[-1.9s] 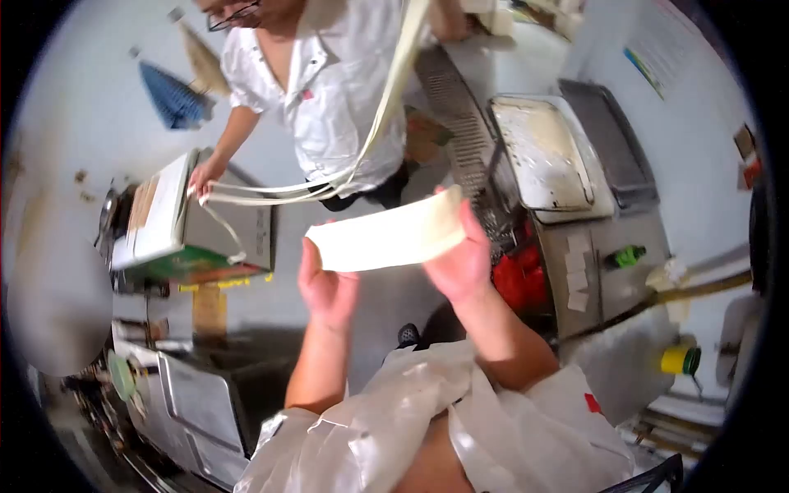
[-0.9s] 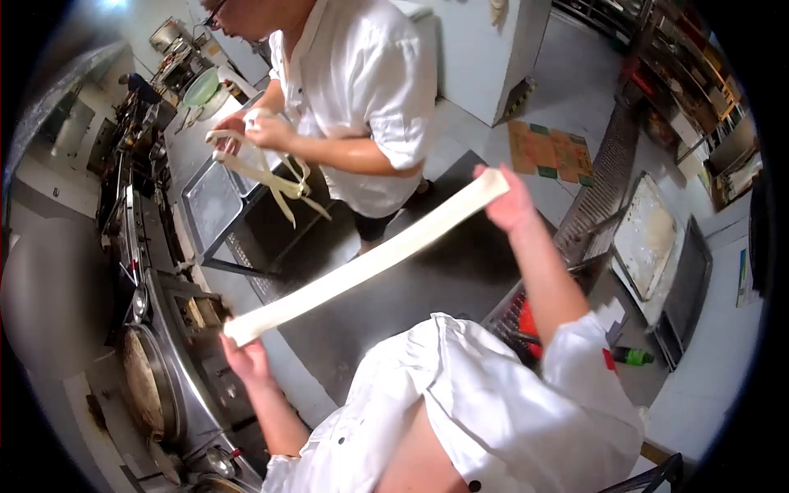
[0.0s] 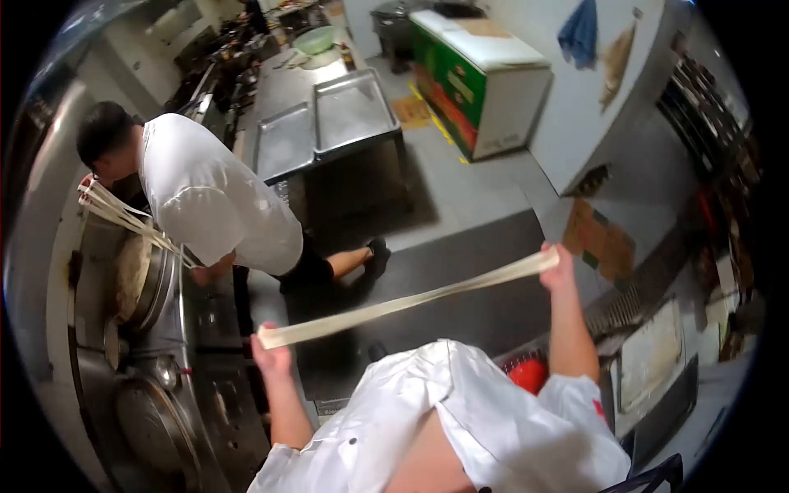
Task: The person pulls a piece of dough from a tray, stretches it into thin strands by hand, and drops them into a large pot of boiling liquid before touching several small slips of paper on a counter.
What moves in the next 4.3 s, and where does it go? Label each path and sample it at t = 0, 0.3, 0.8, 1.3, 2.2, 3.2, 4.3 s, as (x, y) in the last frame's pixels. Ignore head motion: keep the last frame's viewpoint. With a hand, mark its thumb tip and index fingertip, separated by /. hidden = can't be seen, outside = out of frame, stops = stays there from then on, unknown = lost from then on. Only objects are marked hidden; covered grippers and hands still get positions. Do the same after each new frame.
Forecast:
pale noodle dough strip: (411, 301) (426, 318) (387, 331) (373, 352) (383, 379) (394, 51) (530, 264)
left hand: (253, 335)/(263, 324) (194, 336)/(207, 328) (128, 348)/(136, 345) (110, 349)/(119, 349) (120, 268)/(129, 265) (248, 194)/(254, 196) (316, 102)/(322, 108)
right hand: (558, 245)/(552, 245) (626, 226)/(621, 224) (649, 206)/(645, 211) (673, 187)/(670, 191) (724, 251)/(716, 254) (582, 267)/(587, 266) unknown

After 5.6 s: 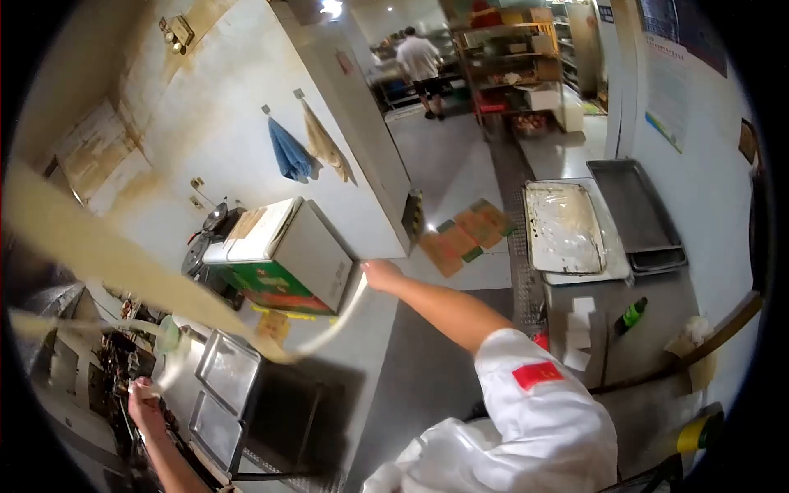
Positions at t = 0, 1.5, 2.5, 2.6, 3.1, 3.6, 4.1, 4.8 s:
pale noodle dough strip: (136, 271) (296, 479) outside outside (177, 459) outside (228, 459) (309, 448)
left hand: (135, 384)/(140, 382) (101, 447)/(108, 436) (132, 456)/(161, 451) (132, 454)/(161, 447) (117, 425)/(108, 410) outside (239, 477)/(230, 464) (295, 449)/(297, 447)
right hand: (363, 271)/(368, 277) (243, 319)/(255, 341) (158, 442)/(136, 429) (152, 442)/(133, 427) (218, 484)/(198, 474) (288, 474)/(314, 483) (212, 469)/(215, 475) (298, 420)/(307, 446)

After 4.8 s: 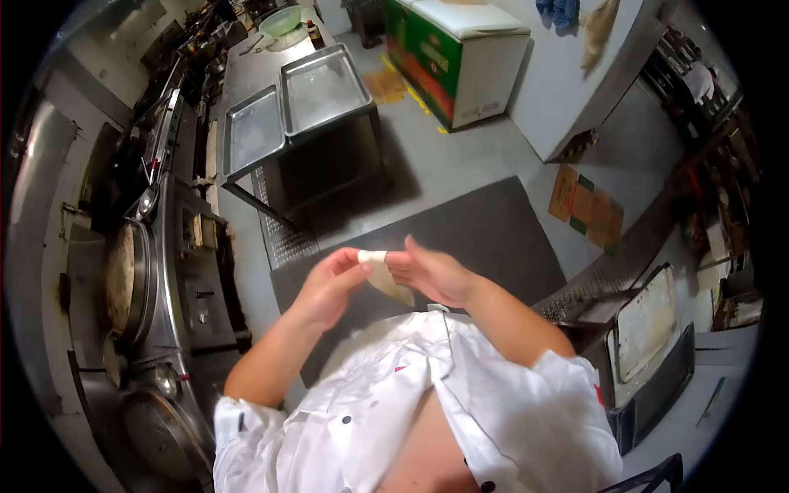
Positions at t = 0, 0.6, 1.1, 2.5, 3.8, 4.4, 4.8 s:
pale noodle dough strip: (383, 276) (374, 267) (405, 276) (276, 298) (146, 278) (92, 234) (61, 230)
left hand: (368, 265)/(369, 262) (368, 275)/(346, 273) (212, 400)/(218, 400) (227, 353)/(221, 354) (145, 352)/(143, 355) (90, 238)/(86, 239) (50, 223)/(45, 222)
right hand: (409, 237)/(375, 263) (381, 276)/(396, 270) (615, 74)/(609, 76) (439, 96)/(419, 71) (130, 203)/(134, 200) (79, 222)/(84, 231) (96, 214)/(97, 212)

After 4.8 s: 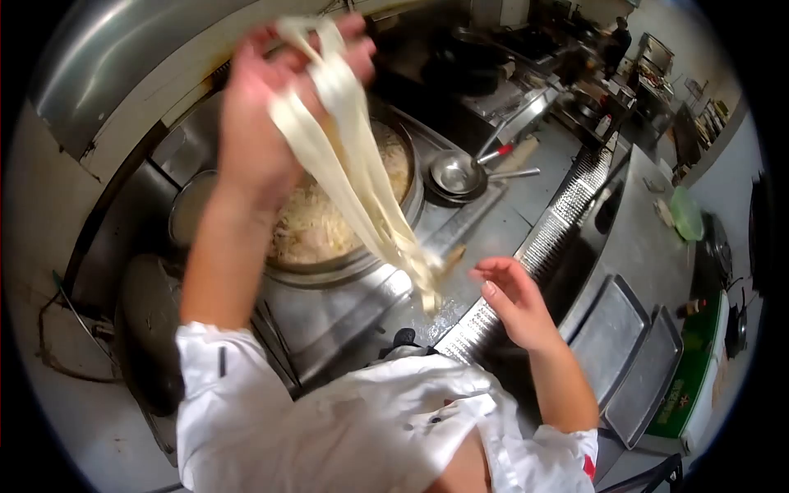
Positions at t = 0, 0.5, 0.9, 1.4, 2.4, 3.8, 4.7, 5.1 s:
pale noodle dough strip: (355, 179) (298, 106) hidden hidden hidden hidden hidden hidden
left hand: (334, 65)/(310, 17) (282, 72)/(271, 60) (285, 161)/(288, 154) (436, 343)/(444, 333) outside unknown
right hand: (484, 293)/(481, 269) (491, 299)/(489, 301) (504, 351)/(501, 357) (499, 415)/(496, 416) outside outside outside outside

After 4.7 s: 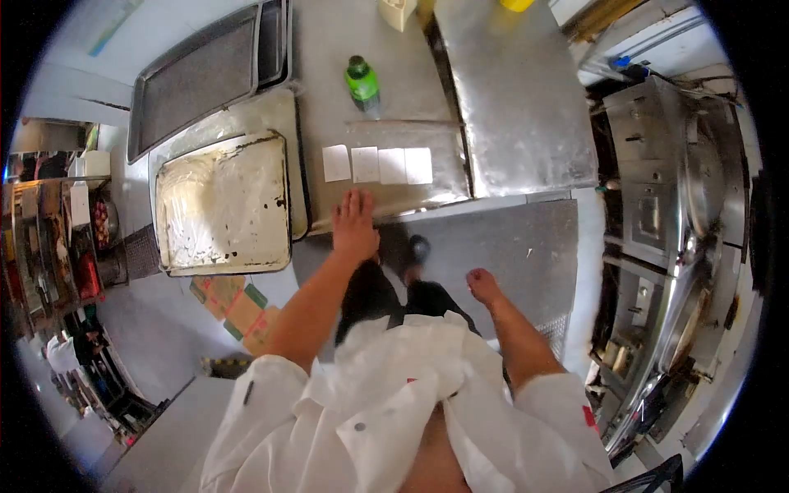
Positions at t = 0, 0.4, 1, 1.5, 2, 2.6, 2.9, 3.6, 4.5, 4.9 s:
left hand: (373, 228)/(367, 193) (352, 205)/(343, 175) (353, 207)/(355, 178) (352, 210)/(350, 175) (350, 222)/(348, 186) (289, 350)/(289, 351) (293, 355)/(293, 351) (273, 380)/(272, 384) (286, 373)/(285, 371) (282, 362)/(282, 359)
right hand: (467, 276)/(470, 277) (459, 280)/(464, 278) (471, 288)/(474, 289) (477, 291)/(480, 292) (474, 287)/(477, 286) (475, 276)/(478, 280) (462, 267)/(466, 269) (435, 301)/(440, 304) (387, 247)/(382, 213) (393, 247)/(391, 211)

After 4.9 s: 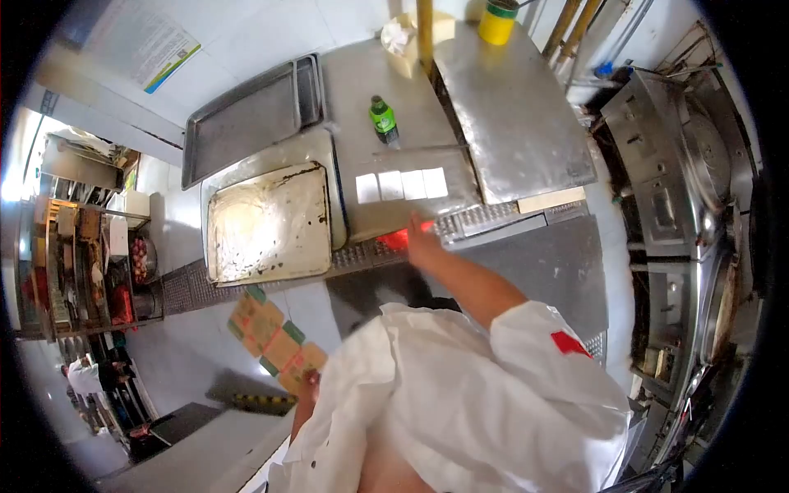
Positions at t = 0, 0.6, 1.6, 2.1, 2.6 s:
left hand: (318, 374)/(318, 373) (317, 374)/(319, 369) (317, 372)/(316, 375) (316, 384)/(316, 382) (295, 399)/(296, 398)
right hand: (419, 249)/(415, 219) (417, 250)/(415, 220) (409, 246)/(411, 219) (404, 250)/(410, 220) (288, 297)/(286, 286)

